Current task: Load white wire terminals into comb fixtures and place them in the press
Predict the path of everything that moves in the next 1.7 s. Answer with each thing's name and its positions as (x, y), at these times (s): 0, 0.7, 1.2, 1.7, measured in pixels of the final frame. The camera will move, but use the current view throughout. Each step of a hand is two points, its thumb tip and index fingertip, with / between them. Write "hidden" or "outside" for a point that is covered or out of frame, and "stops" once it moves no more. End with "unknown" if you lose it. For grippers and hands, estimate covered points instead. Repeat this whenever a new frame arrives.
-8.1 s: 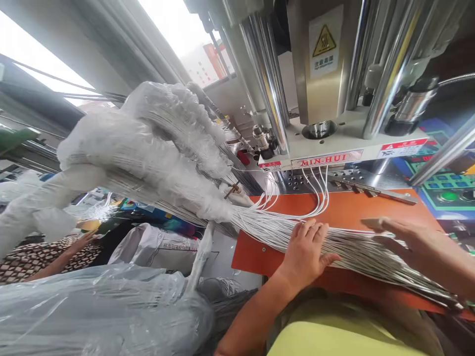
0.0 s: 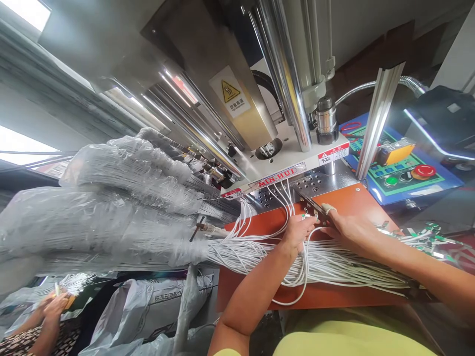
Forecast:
small bunch of white wires with green terminals: (305, 262) (304, 252) stops
left hand: (321, 217)/(319, 224) (307, 211)/(305, 213) (307, 212)/(309, 215) (308, 211)/(310, 213)

